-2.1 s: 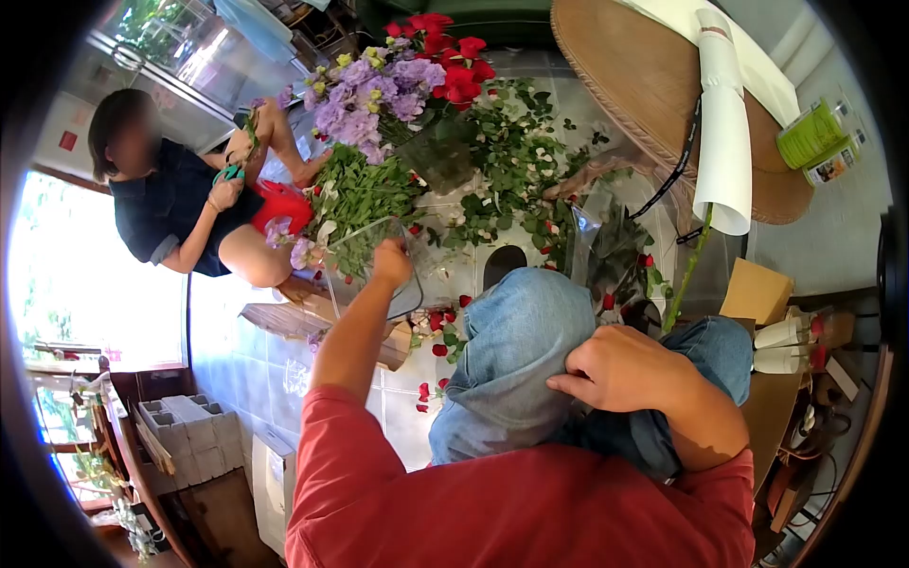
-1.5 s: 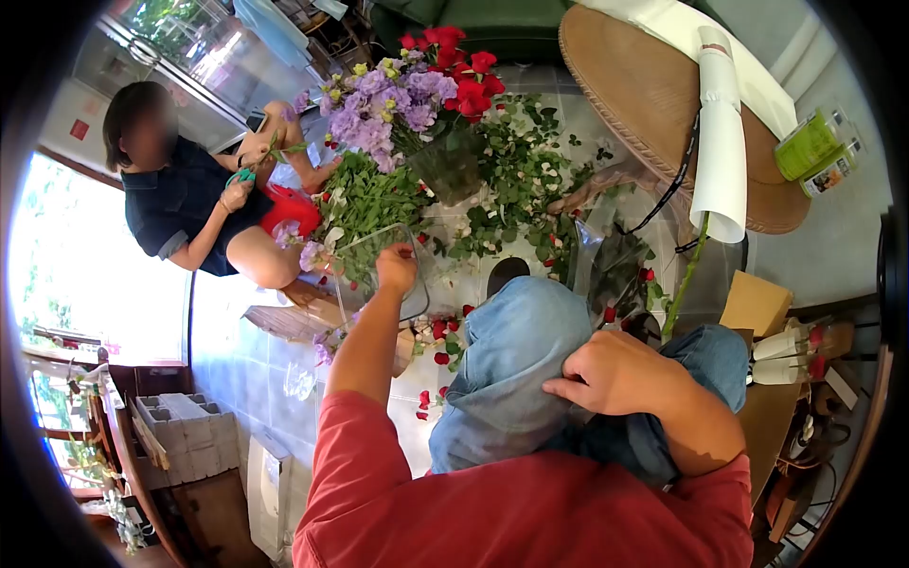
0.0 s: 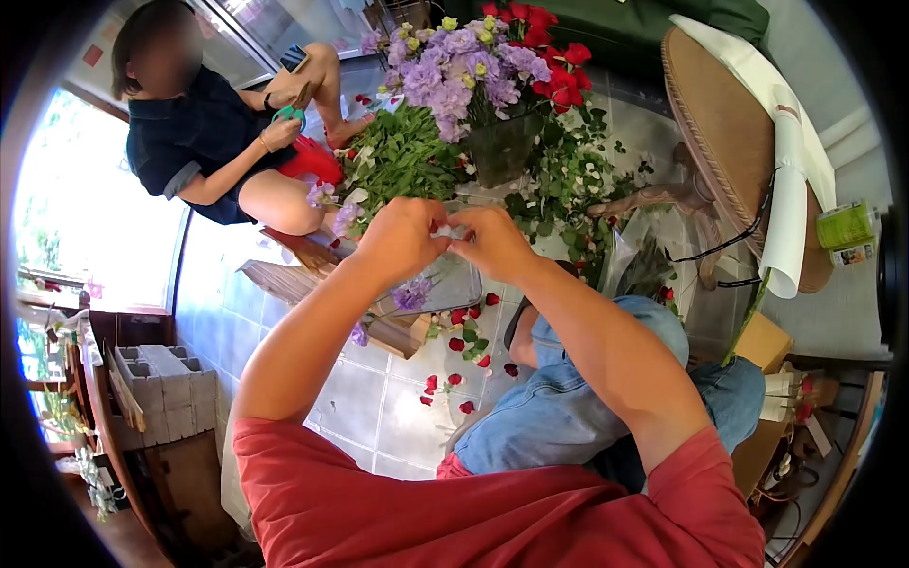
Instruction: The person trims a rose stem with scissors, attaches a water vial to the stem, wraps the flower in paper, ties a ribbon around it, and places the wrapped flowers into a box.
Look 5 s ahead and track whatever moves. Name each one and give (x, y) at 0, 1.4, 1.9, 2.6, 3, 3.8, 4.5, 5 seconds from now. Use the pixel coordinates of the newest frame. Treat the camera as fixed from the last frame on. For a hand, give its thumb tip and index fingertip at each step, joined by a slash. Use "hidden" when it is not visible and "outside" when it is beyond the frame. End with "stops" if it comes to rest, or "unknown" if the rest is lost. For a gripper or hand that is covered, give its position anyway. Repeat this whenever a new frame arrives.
small clear water vial: (452, 231) (453, 221) (449, 222) (453, 218) (445, 219) (452, 214) (462, 207) (453, 212)
left hand: (442, 243)/(435, 228) (432, 286)/(434, 281) (407, 296)/(420, 284) (439, 306)/(449, 284) (450, 296)/(451, 278) (455, 284)/(450, 270) (455, 283)/(445, 271) (451, 286)/(438, 276)
right hand: (450, 247)/(448, 222) (450, 230)/(454, 226) (448, 233)/(450, 218) (448, 230)/(448, 214) (440, 230)/(442, 213) (448, 224)/(449, 209) (458, 215)/(458, 200) (447, 222)/(448, 205)

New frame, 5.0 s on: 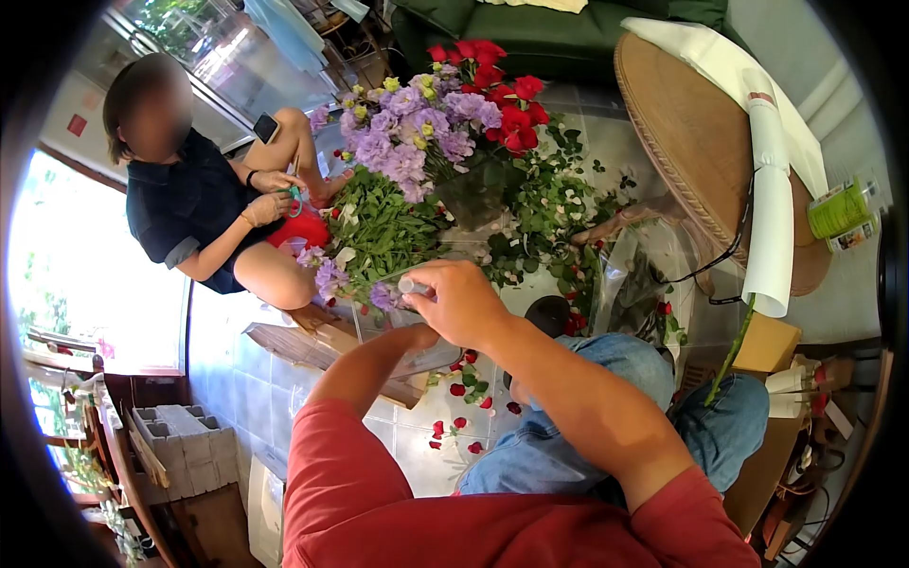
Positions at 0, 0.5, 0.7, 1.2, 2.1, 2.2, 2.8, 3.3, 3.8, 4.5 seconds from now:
small clear water vial: (413, 287) (453, 250) (452, 256) (443, 262) (426, 283) (427, 284) (436, 277) (437, 281) stops
short purple flower sprig: hidden (434, 307) (434, 307) (434, 307) (412, 309) (411, 304) (377, 305) (337, 324) (230, 376) hidden
left hand: (441, 337)/(430, 328) (425, 347)/(411, 338) (433, 336)/(425, 333) (444, 309)/(438, 300) (414, 319)/(410, 309) (410, 314)/(405, 309) (388, 309)/(383, 314) (363, 322)/(361, 315) (245, 368)/(256, 370) (337, 346)/(341, 348)
right hand: (408, 298)/(408, 280) (444, 268)/(445, 250) (444, 273)/(447, 254) (434, 277)/(437, 255) (423, 296)/(422, 275) (423, 295)/(421, 277) (433, 291)/(433, 269) (431, 294)/(430, 274) (426, 302)/(427, 280) (427, 300)/(425, 278)

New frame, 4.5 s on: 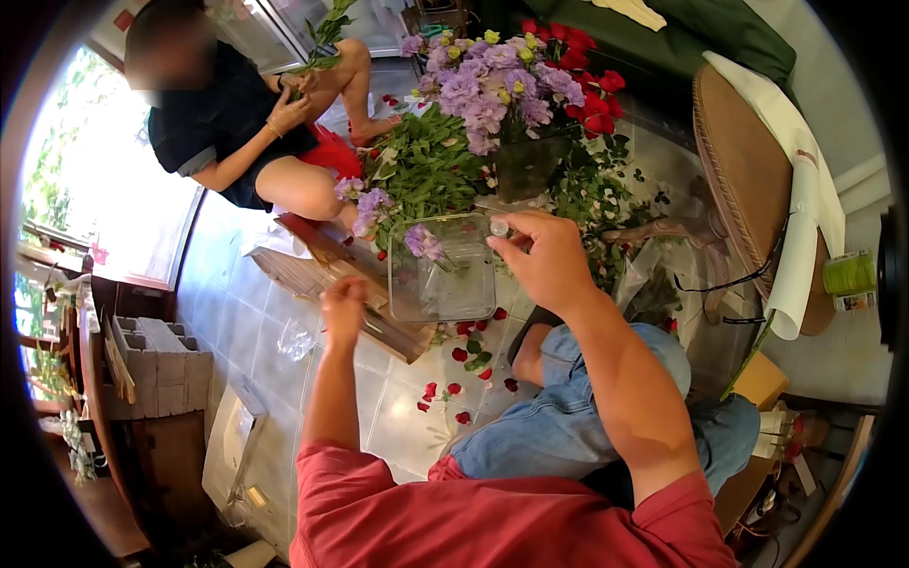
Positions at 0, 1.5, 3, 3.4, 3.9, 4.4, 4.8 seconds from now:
small clear water vial: (504, 229) (500, 236) (457, 271) (454, 266) (452, 263) (448, 267) (444, 262)
purple flower stem: (422, 243) (222, 233) hidden hidden hidden hidden hidden
left hand: (363, 279)/(364, 282) (279, 239)/(287, 249) (440, 263)/(443, 247) (441, 270)/(440, 255) (441, 269)/(440, 257) (431, 262)/(427, 248) (426, 261)/(426, 248)
right hand: (496, 241)/(498, 220) (493, 249)/(492, 228) (447, 282)/(451, 267) (451, 276)/(447, 264) (449, 274)/(447, 265) (449, 278)/(447, 267) (448, 284)/(448, 271)

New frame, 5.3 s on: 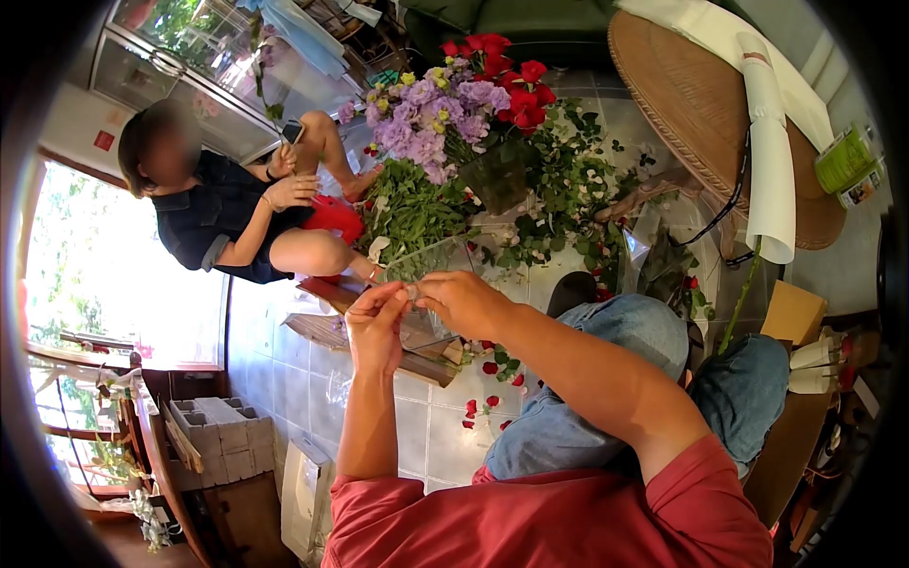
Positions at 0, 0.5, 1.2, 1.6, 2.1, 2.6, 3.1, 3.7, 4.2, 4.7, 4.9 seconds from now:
right hand: (421, 303)/(418, 297) (424, 301)/(419, 291) (420, 303)/(423, 294) (420, 305)/(418, 292) (421, 301)/(414, 288) (418, 310)/(416, 294) (416, 309)/(413, 292) (419, 314)/(421, 309) (414, 308)/(411, 299) (410, 284)/(399, 310) (413, 274)/(410, 310)

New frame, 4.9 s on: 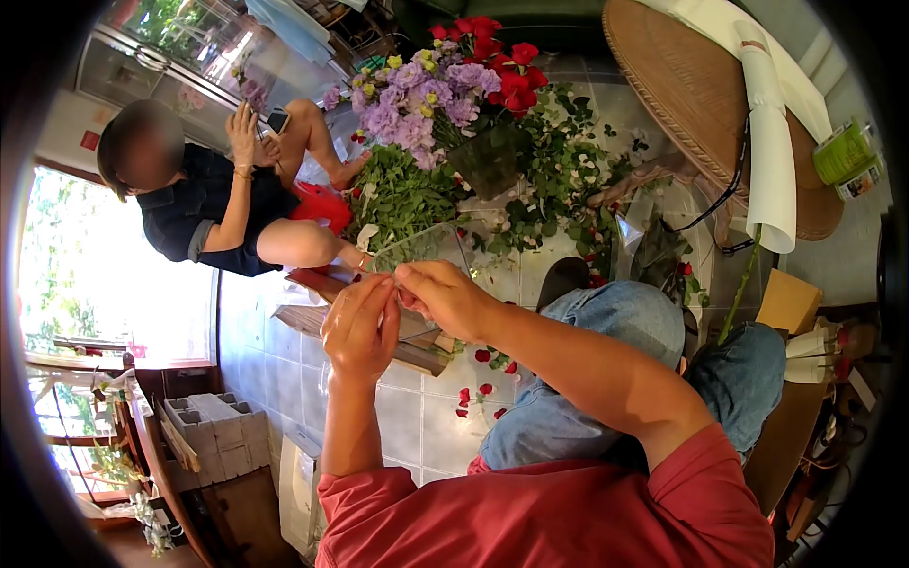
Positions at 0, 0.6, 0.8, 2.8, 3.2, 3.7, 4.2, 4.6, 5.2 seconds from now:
small clear water vial: (398, 285) hidden hidden hidden hidden hidden (710, 408) (719, 396) (752, 336)
teal-handled scissors: hidden hidden hidden hidden outside (796, 511) (720, 335) (709, 313) (703, 293)
left hand: (389, 289)/(387, 278) (405, 307)/(389, 271) (432, 277)/(420, 254) unknown
right hand: (401, 263)/(399, 301) (412, 310)/(416, 310) (495, 348)/(497, 347) unknown

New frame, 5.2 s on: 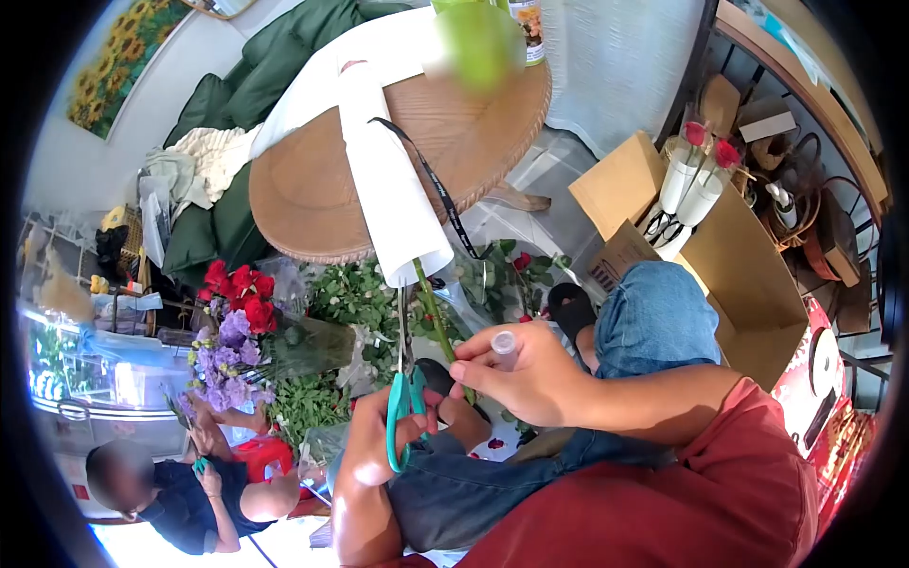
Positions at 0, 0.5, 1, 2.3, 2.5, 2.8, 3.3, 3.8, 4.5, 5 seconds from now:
small clear water vial: (504, 348) (510, 355) (512, 363) (497, 375) (496, 362) (497, 365) (448, 306) (458, 336) (471, 371) (469, 388)
teal-handled scissors: (405, 381) (422, 381) (426, 389) (286, 233) (303, 212) stops
rose wrapped in white paper: (389, 182) (389, 182) (389, 182) (389, 182) (389, 182) (389, 182) (389, 182) (389, 201) stops
left hand: (424, 423)/(436, 401) (436, 429)/(455, 406) (444, 434)/(456, 416) (302, 246)/(281, 272) (309, 232)/(283, 246) (383, 317)/(387, 324) (421, 298)/(434, 310) (469, 377)/(474, 384) (443, 384)/(444, 371) (483, 396)/(473, 388)
right hand: (455, 368)/(450, 362) (465, 374)/(462, 368) (467, 387)/(463, 381) (489, 388)/(490, 376) (489, 380)/(487, 366) (480, 372)/(481, 375) (463, 302)/(463, 324) (449, 286)/(449, 311) (481, 353)/(473, 376) (459, 308)/(439, 328)

